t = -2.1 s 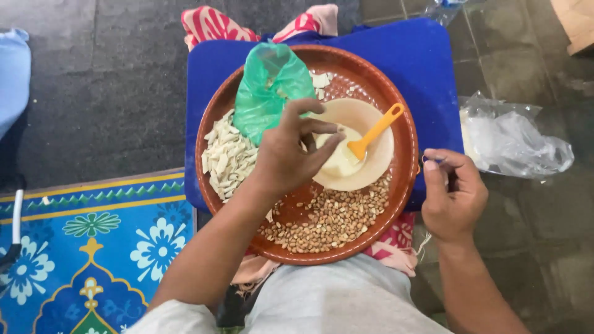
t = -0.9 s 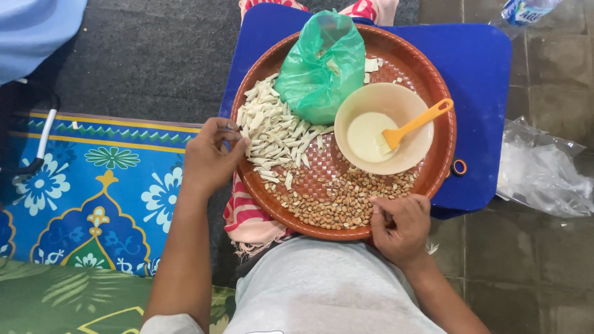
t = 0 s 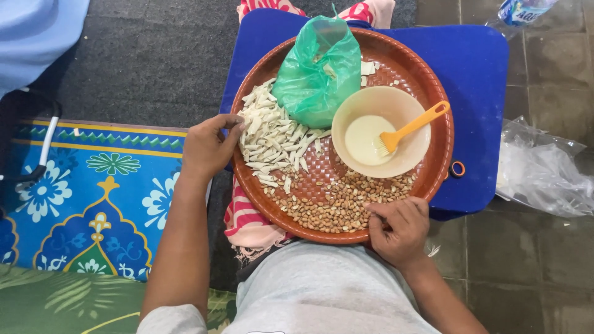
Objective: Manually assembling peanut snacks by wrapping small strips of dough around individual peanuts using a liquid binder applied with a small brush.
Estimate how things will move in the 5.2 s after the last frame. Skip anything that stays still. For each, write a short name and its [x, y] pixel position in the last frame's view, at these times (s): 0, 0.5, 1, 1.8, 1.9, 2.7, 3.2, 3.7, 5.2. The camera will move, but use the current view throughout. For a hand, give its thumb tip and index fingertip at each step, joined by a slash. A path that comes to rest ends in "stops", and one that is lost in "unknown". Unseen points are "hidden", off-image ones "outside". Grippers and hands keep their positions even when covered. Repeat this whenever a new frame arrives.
green plastic bag: [318, 73] [318, 73] [318, 73] [330, 81] [329, 85] [326, 77] [319, 81] [321, 81] [323, 80]
left hand: [243, 130]/[240, 125] [235, 129]/[239, 122] [258, 149]/[253, 134] [306, 82]/[335, 82] [322, 89]/[347, 91] [313, 116]/[324, 36] [289, 66]/[285, 71] [297, 72]/[304, 76] [304, 79]/[301, 70]

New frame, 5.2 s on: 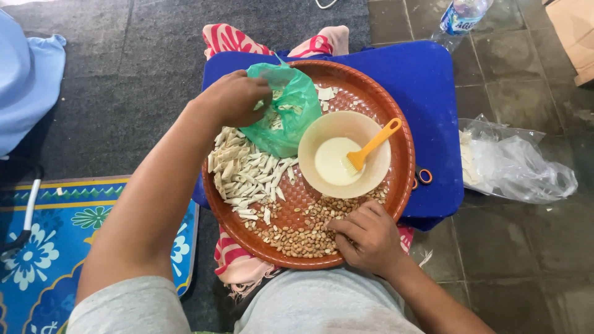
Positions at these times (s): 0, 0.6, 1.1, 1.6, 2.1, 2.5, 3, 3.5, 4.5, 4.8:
orange-handled pastry brush: [372, 145] [372, 145] [372, 145] [372, 145] [372, 145] [372, 145] [372, 145] [369, 150] [385, 159] [394, 160]
green plastic bag: [282, 109] [270, 106] stops
small square dough wrapper: hidden [257, 95] [264, 194] [282, 206] [306, 212] [314, 211] [317, 208] [302, 167] [327, 149] [333, 149]
left hand: [263, 110]/[260, 103] [250, 100]/[245, 90] [264, 204]/[259, 196] [283, 215]/[281, 206] [304, 220]/[301, 210] [309, 218]/[311, 212] [316, 216]/[310, 207] [298, 170]/[284, 153] [319, 152]/[308, 134] [328, 152]/[316, 131]
right hand: [337, 227]/[328, 224] [333, 229]/[325, 220] [322, 225]/[328, 217] [320, 228]/[321, 215] [314, 218]/[312, 209] [318, 220]/[319, 211] [323, 220]/[322, 212] [381, 145]/[405, 128] [399, 161]/[400, 158] [412, 165]/[413, 161]

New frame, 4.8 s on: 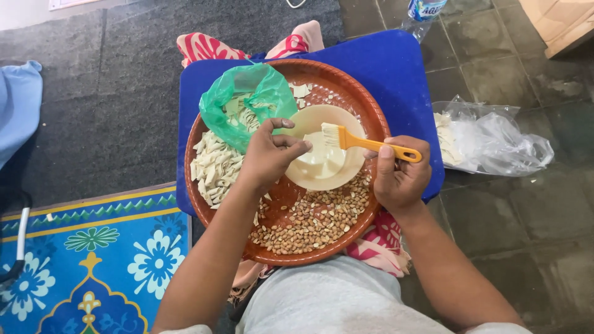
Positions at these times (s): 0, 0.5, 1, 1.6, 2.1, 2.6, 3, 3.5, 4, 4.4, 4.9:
orange-handled pastry brush: [369, 145] [366, 146] [364, 151] [355, 157] [370, 150] [371, 149] [364, 153] [359, 154] [359, 156] [357, 148] [353, 136]
small square dough wrapper: [313, 142] [316, 145] [312, 142] [313, 144] [314, 143] [313, 146] [312, 144] [314, 142] [310, 140] [305, 141] [309, 156]
left hand: [308, 146]/[294, 127] [317, 150]/[301, 130] [309, 147]/[294, 124] [306, 149]/[297, 123] [307, 149]/[296, 128] [313, 154]/[301, 131] [313, 151]/[302, 131] [310, 148]/[298, 131] [306, 145]/[291, 129] [301, 146]/[284, 130] [308, 163]/[293, 152]
right hand: [388, 148]/[389, 144] [386, 149]/[386, 144] [383, 154]/[382, 148] [364, 161]/[367, 155] [389, 152]/[386, 147] [393, 151]/[391, 144] [385, 165]/[385, 156] [374, 167]/[375, 161] [373, 169]/[377, 163] [367, 146]/[370, 143] [323, 174]/[323, 157]

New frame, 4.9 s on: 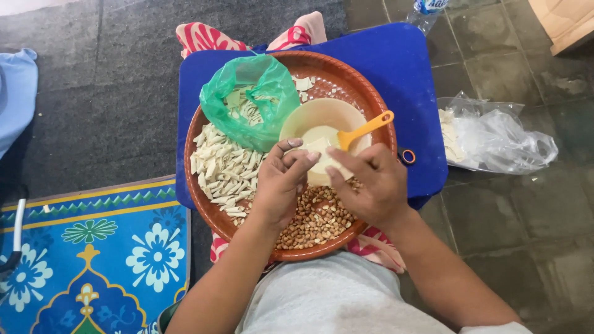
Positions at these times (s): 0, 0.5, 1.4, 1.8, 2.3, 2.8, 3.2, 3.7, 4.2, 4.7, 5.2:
small square dough wrapper: [315, 149] [319, 153] [325, 157] [324, 159] [321, 164] [325, 162] [324, 166] [323, 173] [322, 159] [317, 153] [296, 124]
left hand: [313, 156]/[298, 144] [315, 161]/[301, 153] [324, 168]/[306, 150] [324, 168]/[305, 149] [321, 169]/[300, 147] [325, 170]/[298, 148] [326, 174]/[294, 150] [330, 177]/[292, 153] [321, 164]/[294, 130] [317, 159]/[282, 121] [296, 133]/[247, 96]
right hand: [329, 168]/[330, 151] [323, 165]/[323, 155] [332, 162]/[340, 152] [330, 165]/[334, 159] [326, 168]/[330, 161] [332, 168]/[332, 162] [336, 172]/[332, 165] [341, 186]/[328, 170] [346, 178]/[337, 154] [369, 169]/[376, 149] [404, 164]/[413, 146]

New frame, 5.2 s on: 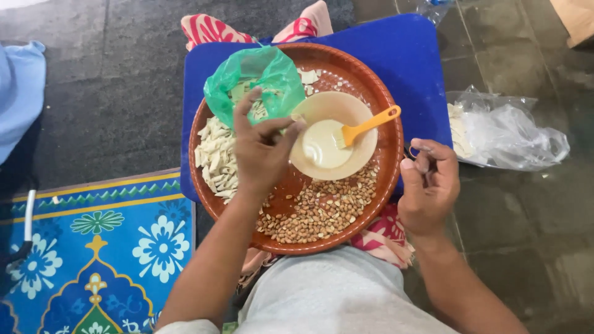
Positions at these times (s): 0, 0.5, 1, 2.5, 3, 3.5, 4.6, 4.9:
green plastic bag: [254, 88] [254, 88] [254, 88] [254, 88] [267, 95] [267, 95] [261, 98] [261, 98]
small square dough wrapper: [298, 120] [204, 129] [199, 146] hidden hidden hidden hidden hidden
left hand: [298, 128]/[249, 91] [206, 134]/[170, 117] [199, 153]/[177, 129] [202, 132]/[200, 124] [239, 102]/[253, 96] [239, 104]/[242, 103] [220, 94]/[219, 85] [229, 94]/[232, 88]
right hand: [407, 159]/[416, 142] [399, 164]/[406, 149] [395, 165]/[403, 150] [382, 242]/[380, 238] [376, 232]/[375, 220] [374, 230]/[375, 216] [370, 230]/[374, 211] [370, 231]/[375, 210]

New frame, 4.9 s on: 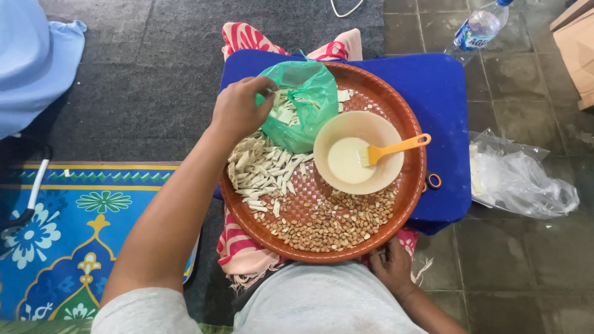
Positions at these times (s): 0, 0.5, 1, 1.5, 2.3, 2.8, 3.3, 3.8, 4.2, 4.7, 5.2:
small square dough wrapper: [268, 93] [263, 93] [258, 92] [285, 93] [315, 89] [254, 162] [264, 207] [267, 202] [284, 203] [303, 206] [312, 206]
left hand: [269, 96]/[272, 91] [280, 124]/[279, 108] [257, 96]/[251, 96] [285, 94]/[276, 95] [315, 92]/[313, 94] [253, 171]/[247, 163] [262, 213]/[258, 205] [262, 207]/[264, 199] [285, 210]/[283, 202] [297, 212]/[296, 204] [307, 213]/[310, 206]
right hand: [373, 252]/[380, 232] [374, 253]/[378, 238] [372, 250]/[378, 232] [371, 251]/[375, 232] [372, 254]/[379, 235] [372, 260]/[375, 252] [305, 176]/[297, 162] [323, 215]/[323, 210] [319, 222]/[322, 214] [323, 214]/[318, 207] [317, 216]/[319, 210]

